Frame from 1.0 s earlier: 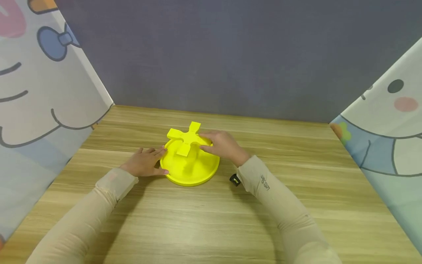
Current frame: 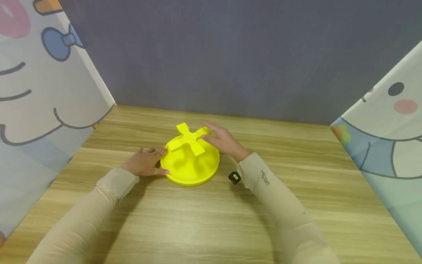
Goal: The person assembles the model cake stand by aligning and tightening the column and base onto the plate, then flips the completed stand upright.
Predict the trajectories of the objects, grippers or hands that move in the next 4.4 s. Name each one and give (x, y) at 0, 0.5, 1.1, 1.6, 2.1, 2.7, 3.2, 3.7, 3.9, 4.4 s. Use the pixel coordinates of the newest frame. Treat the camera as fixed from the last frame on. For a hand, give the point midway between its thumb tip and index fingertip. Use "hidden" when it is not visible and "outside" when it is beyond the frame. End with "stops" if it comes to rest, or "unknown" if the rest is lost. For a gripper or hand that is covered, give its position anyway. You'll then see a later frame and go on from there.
right hand: (201, 130) (201, 142) (196, 154) (198, 133) (197, 138) (195, 142) (199, 139) (195, 146) (200, 135) (195, 135)

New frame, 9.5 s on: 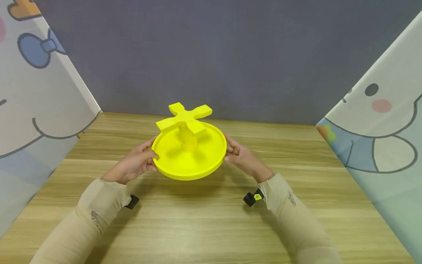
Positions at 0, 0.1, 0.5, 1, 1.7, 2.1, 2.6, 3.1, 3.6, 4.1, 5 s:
yellow cross-shaped base with column: (185, 117) (185, 116) (185, 120) (184, 116) (196, 116) (198, 111) hidden hidden hidden hidden hidden
round yellow plate: (189, 151) (189, 152) (188, 155) (185, 154) (192, 142) (193, 140) (193, 145) (193, 149) (191, 151) (193, 149) (194, 147)
left hand: (156, 147) (156, 147) (156, 151) (155, 148) (154, 142) (156, 141) (157, 136) (157, 138) stops
right hand: (221, 145) (220, 148) (220, 151) (217, 156) (222, 151) (225, 148) (225, 147) (223, 146) (224, 144) stops

